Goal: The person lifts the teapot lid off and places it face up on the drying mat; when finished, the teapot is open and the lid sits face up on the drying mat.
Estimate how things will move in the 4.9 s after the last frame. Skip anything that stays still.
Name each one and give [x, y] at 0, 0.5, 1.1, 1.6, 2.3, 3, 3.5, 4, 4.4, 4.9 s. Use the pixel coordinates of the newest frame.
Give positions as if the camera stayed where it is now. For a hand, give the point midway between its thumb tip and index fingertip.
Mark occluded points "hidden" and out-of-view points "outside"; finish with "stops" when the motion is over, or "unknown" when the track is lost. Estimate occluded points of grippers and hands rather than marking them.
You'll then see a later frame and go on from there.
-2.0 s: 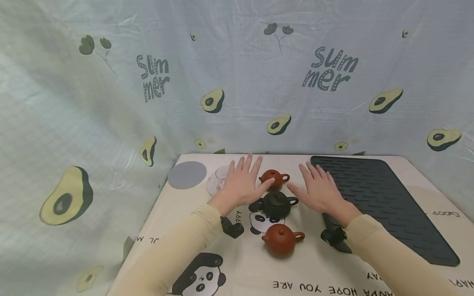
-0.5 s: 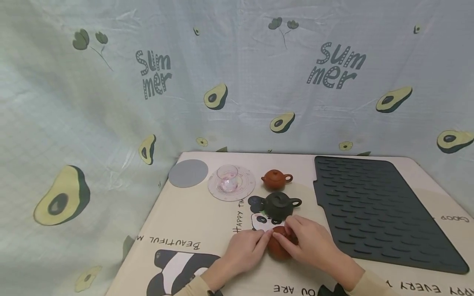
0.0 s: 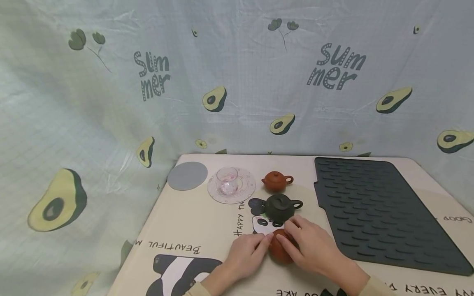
reddish-brown clay teapot lid: [281, 234] [283, 230] [293, 220] [297, 219] [295, 219] [308, 218] [320, 220] [334, 217] [339, 215] [350, 211]
right hand: [280, 238] [284, 227] [291, 208] [296, 210] [294, 206] [295, 216] [309, 218] [321, 215] [326, 213] [338, 208]

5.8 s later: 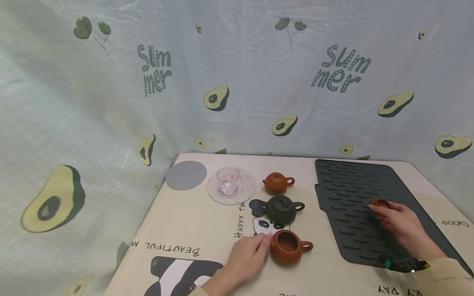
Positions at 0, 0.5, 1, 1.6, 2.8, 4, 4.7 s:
reddish-brown clay teapot lid: [381, 204] [396, 204] [411, 206] stops
left hand: [266, 244] [265, 244] [265, 245] [265, 245] [265, 244] [260, 226] [259, 206]
right hand: [379, 202] [394, 203] [411, 206] [413, 206] [413, 199] [308, 191] [286, 194]

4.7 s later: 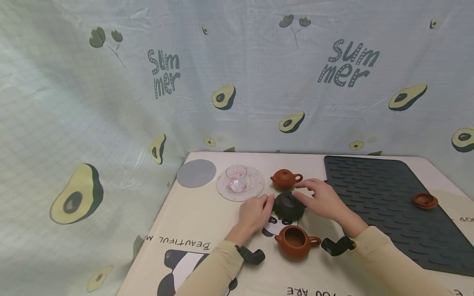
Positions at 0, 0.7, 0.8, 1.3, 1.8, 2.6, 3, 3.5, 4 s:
right hand: [293, 190] [286, 198] [287, 198] [288, 197] [287, 197] [288, 198] [289, 197] [291, 193] [295, 189]

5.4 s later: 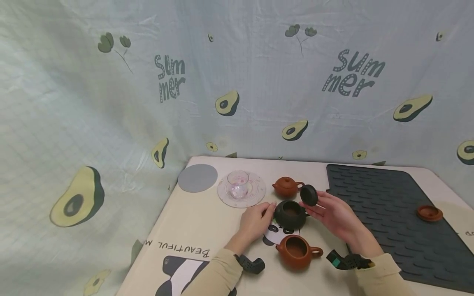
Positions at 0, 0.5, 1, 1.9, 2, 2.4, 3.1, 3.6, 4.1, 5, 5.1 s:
black clay teapot lid: [309, 195] [313, 195] [317, 194] [317, 193] [318, 192] [320, 190] [326, 189] [331, 190] [336, 193] [348, 192] [350, 192]
right hand: [307, 194] [314, 194] [320, 192] [317, 191] [317, 189] [323, 190] [326, 188] [331, 188] [325, 194] [339, 191] [341, 190]

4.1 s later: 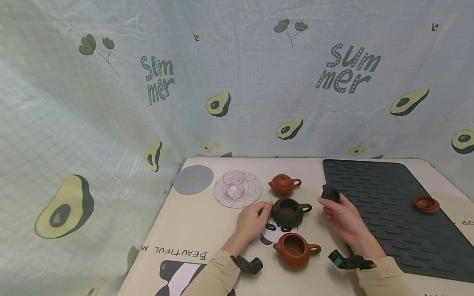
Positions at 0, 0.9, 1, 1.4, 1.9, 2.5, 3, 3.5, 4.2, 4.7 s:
black clay teapot lid: [330, 195] [342, 194] [345, 194] [351, 194] [361, 193] [378, 193] [379, 193] [383, 199] [388, 203] [388, 204]
right hand: [319, 196] [334, 192] [336, 191] [348, 189] [355, 188] [377, 191] [379, 193] [385, 198] [391, 203] [392, 204]

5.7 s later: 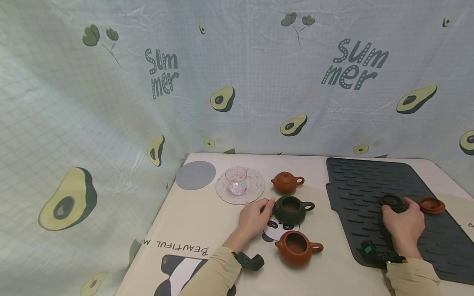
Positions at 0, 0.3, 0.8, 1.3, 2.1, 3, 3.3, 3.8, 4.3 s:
left hand: [269, 207] [268, 207] [268, 207] [269, 206] [269, 200] [268, 185] stops

